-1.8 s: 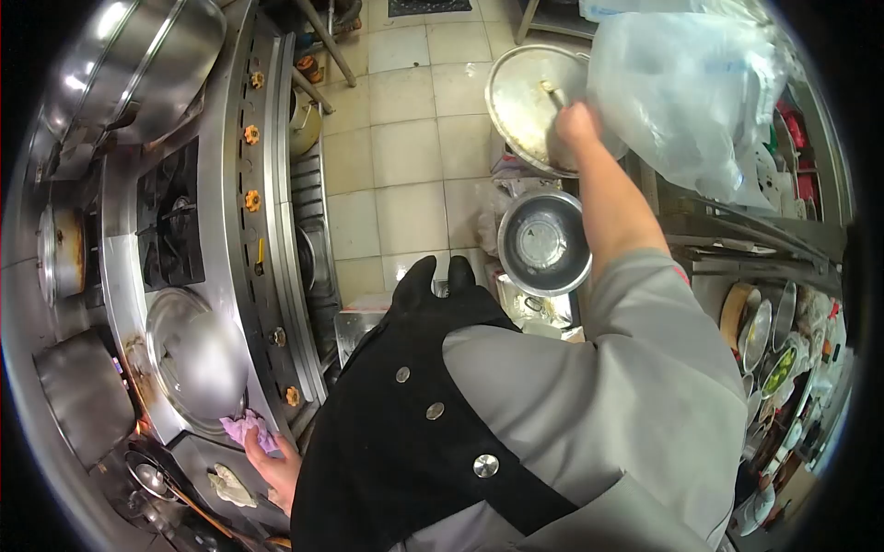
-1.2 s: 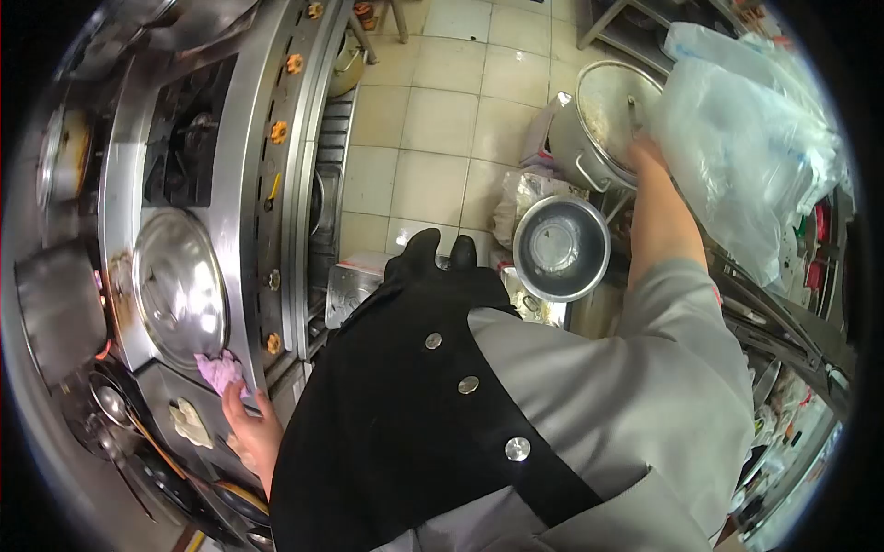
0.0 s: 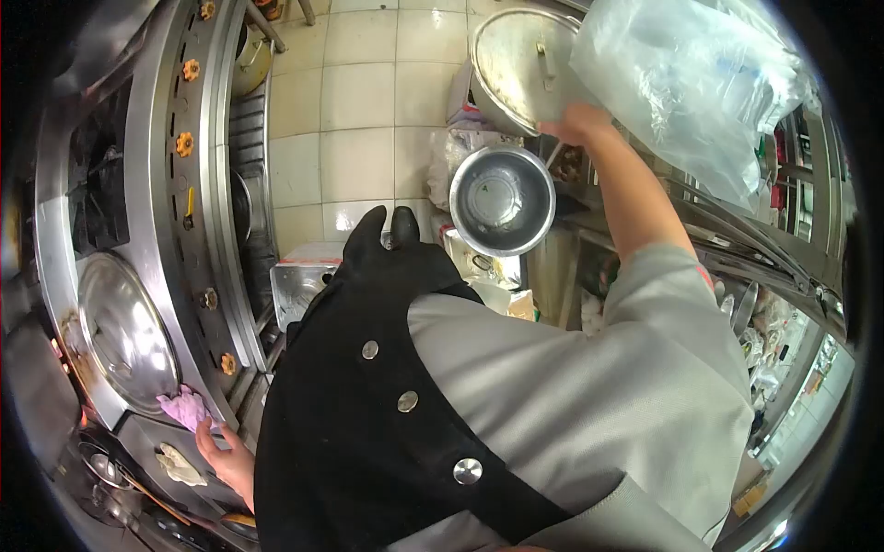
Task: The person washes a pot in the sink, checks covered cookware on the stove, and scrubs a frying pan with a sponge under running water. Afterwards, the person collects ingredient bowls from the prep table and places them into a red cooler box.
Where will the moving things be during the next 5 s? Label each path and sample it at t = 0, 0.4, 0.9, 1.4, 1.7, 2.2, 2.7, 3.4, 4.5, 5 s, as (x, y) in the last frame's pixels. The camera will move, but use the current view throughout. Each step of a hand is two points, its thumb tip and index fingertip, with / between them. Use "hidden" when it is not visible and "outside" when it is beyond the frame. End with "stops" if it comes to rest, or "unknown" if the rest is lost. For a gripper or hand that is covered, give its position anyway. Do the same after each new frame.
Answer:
aluminum pot lid: (533, 69) (530, 72) (520, 57) (486, 119) (488, 205) (517, 184) (510, 183) hidden hidden hidden
black long-nosed lighter: hidden hidden hidden hidden (182, 364) (191, 382) (215, 417) (246, 504) (383, 522) (451, 525)
left hand: (219, 426)/(206, 420) (207, 413)/(193, 405) (201, 389)/(188, 379) (202, 378)/(188, 367) (190, 354)/(176, 342) (199, 373)/(185, 358) (222, 412)/(205, 405) (269, 511)/(265, 516) (401, 518)/(403, 518) (458, 517)/(462, 517)
right hand: (549, 129)/(568, 117) (547, 92)/(561, 87) (535, 69)/(549, 68) (508, 140)/(512, 139) (504, 216)/(506, 212) (521, 200)/(525, 197) (525, 189)/(533, 189) (363, 194)/(366, 183) (264, 495)/(256, 499) (336, 529)/(332, 523)

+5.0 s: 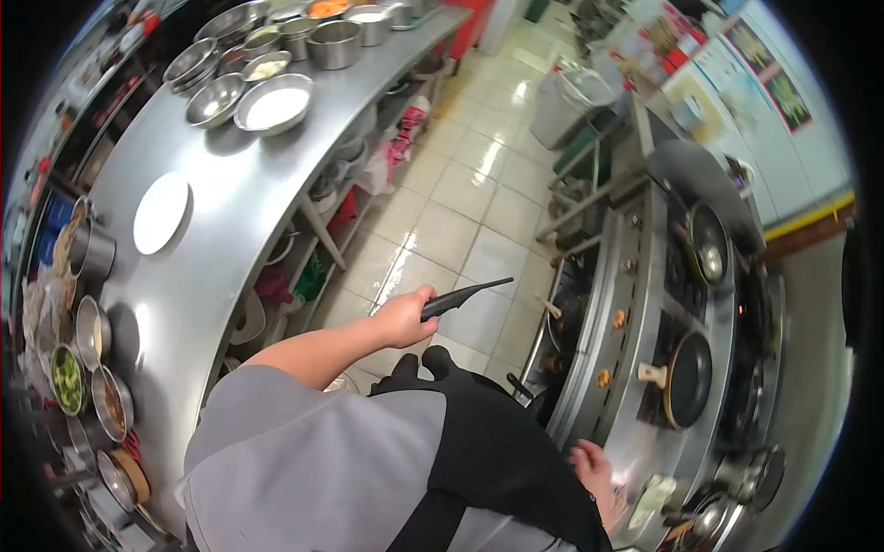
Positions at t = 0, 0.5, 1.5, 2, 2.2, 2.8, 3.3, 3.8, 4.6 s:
black long-nosed lighter: (456, 298) (353, 190) hidden hidden hidden hidden hidden hidden hidden
frying pan with light wooden handle: (688, 378) (688, 378) (688, 378) (688, 378) (688, 378) (688, 378) (693, 371) (757, 252) (680, 129)
left hand: (433, 322)/(430, 302) (342, 231)/(329, 206) unknown
right hand: (578, 452)/(579, 444) (541, 330)/(531, 327) (521, 229)/(521, 231) unknown

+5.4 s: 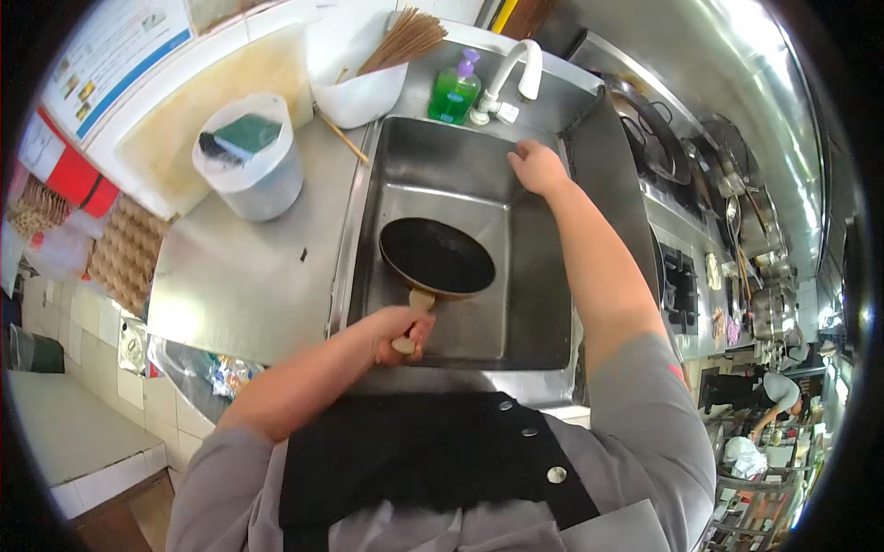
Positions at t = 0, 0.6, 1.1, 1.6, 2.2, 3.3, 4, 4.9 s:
frying pan with light wooden handle: (437, 258) (445, 217) (448, 212) (449, 206) (420, 235) (477, 239) (472, 235) (462, 230)
blue and green sponge: (247, 135) (247, 135) (247, 135) (247, 135) (224, 144) (460, 180) (411, 210) (421, 225)
left hand: (432, 319)/(421, 324) (432, 301)/(427, 304) (430, 297)/(430, 296) (432, 285)/(424, 290) (426, 309)/(416, 310) (430, 327)/(423, 328) (415, 314)/(413, 311) (397, 313)/(392, 311)
right hand: (510, 155)/(521, 148) (506, 101)/(511, 110) (501, 107)/(511, 102) (504, 144)/(505, 139) (247, 151)/(252, 136) (458, 200)/(459, 194) (421, 212)/(422, 205) (435, 231)/(425, 221)

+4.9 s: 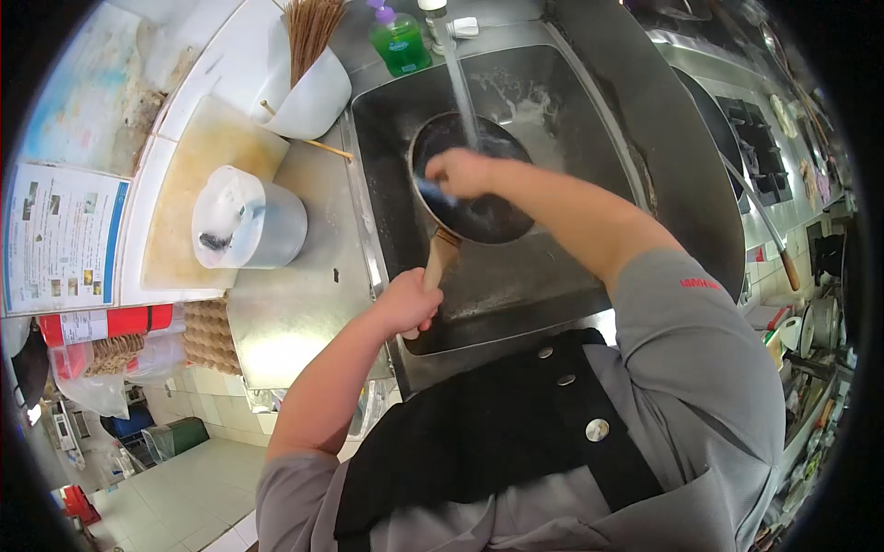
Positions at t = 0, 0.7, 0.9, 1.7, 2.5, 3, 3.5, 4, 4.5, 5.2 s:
frying pan with light wooden handle: (474, 179) (460, 172) (465, 182) (468, 147) (477, 170) (494, 156) (489, 160) (457, 178) (502, 152) (515, 166)
blue and green sponge: (435, 190) (466, 235) (470, 164) (423, 124) (458, 154) (459, 183) (496, 198) (393, 156) (456, 146) (456, 146)
left hand: (437, 297)/(432, 296) (428, 300)/(421, 299) (431, 307)/(425, 307) (445, 292)/(439, 288) (456, 197)/(462, 207) (435, 169)/(458, 179) (432, 169)/(435, 166) (421, 165)/(424, 160) (417, 107)/(420, 100) (454, 64)/(457, 65)
right hand: (452, 189)/(439, 183) (478, 220)/(478, 218) (471, 158)/(471, 158) (449, 142)/(432, 123) (472, 168)/(455, 146) (475, 192)/(473, 171) (495, 209)/(488, 212) (394, 152)/(399, 155) (461, 59)/(445, 64) (462, 81)/(463, 88)

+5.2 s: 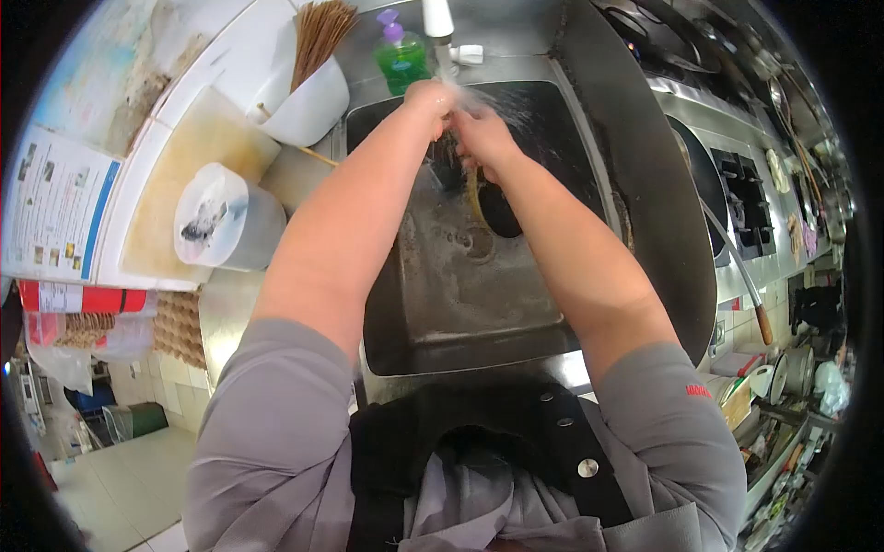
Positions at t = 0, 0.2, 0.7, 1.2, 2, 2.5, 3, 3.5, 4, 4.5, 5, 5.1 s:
frying pan with light wooden handle: (497, 201) (496, 199) (502, 175) (505, 165) (499, 189) (507, 184) (498, 190) (492, 203) (494, 199) (498, 194) (502, 163) (500, 164)
blue and green sponge: (445, 168) (445, 168) (445, 168) (445, 168) (436, 185) (430, 202) (428, 187) (195, 234) (217, 183) stops
left hand: (453, 92)/(455, 93) (445, 104)/(443, 121) (435, 123)/(430, 122) (356, 243)/(360, 235) (422, 203)/(423, 189) (438, 217)/(430, 206) (410, 199)/(402, 193) (183, 251)/(150, 235) (240, 222)/(185, 218) (245, 271)/(210, 256) (326, 251)/(328, 238) (343, 238)/(350, 229)
right hand: (457, 110)/(457, 117) (438, 111)/(440, 117) (453, 132)/(423, 140) (445, 157)/(443, 155) (526, 260)/(523, 263) (519, 270)/(518, 275) (526, 265)/(525, 269) (522, 269)/(521, 273) (518, 268)/(514, 271) (478, 251)/(491, 258) (536, 297)/(541, 295) (536, 308)/(539, 302)

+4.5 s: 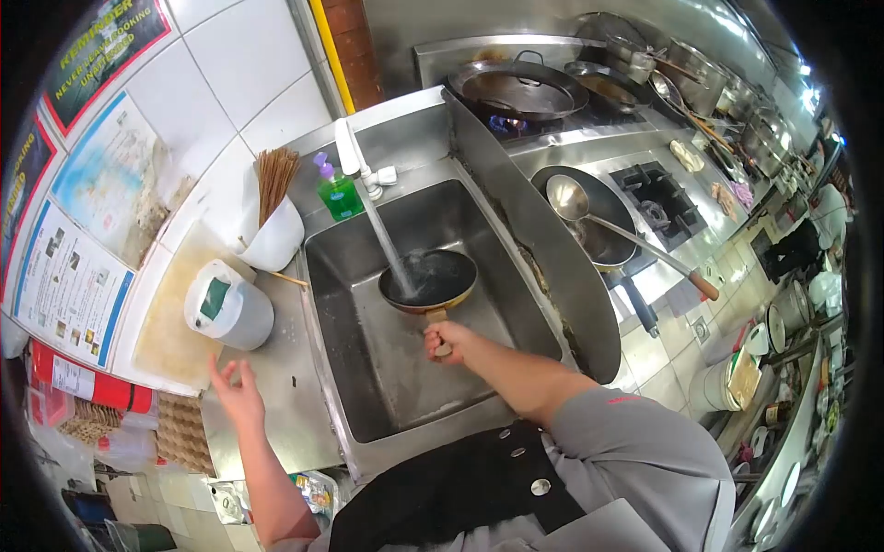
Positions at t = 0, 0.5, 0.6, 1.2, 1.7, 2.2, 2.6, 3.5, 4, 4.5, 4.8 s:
frying pan with light wooden handle: (428, 280) (413, 252) (412, 254) (405, 243) (398, 272) (390, 294) (382, 325) (382, 291) (373, 316) (421, 348) (694, 363)
left hand: (243, 363)/(214, 353) (303, 343)/(304, 334) (314, 332)/(319, 326) (381, 302)/(391, 303) (365, 280)/(369, 284) (240, 352)/(272, 333) (208, 416)/(225, 383) (229, 428)/(247, 415) (369, 333)/(375, 327) (406, 312)/(408, 315) (409, 310)/(414, 325)
right hand: (424, 330)/(435, 332) (467, 343)/(472, 341) (469, 351)/(472, 347) (479, 351)/(482, 349) (458, 324)/(468, 313) (441, 278)/(442, 269) (455, 328)/(457, 325) (439, 356)/(447, 362) (457, 411)/(457, 411) (565, 447)/(566, 435) (691, 442)/(690, 434)

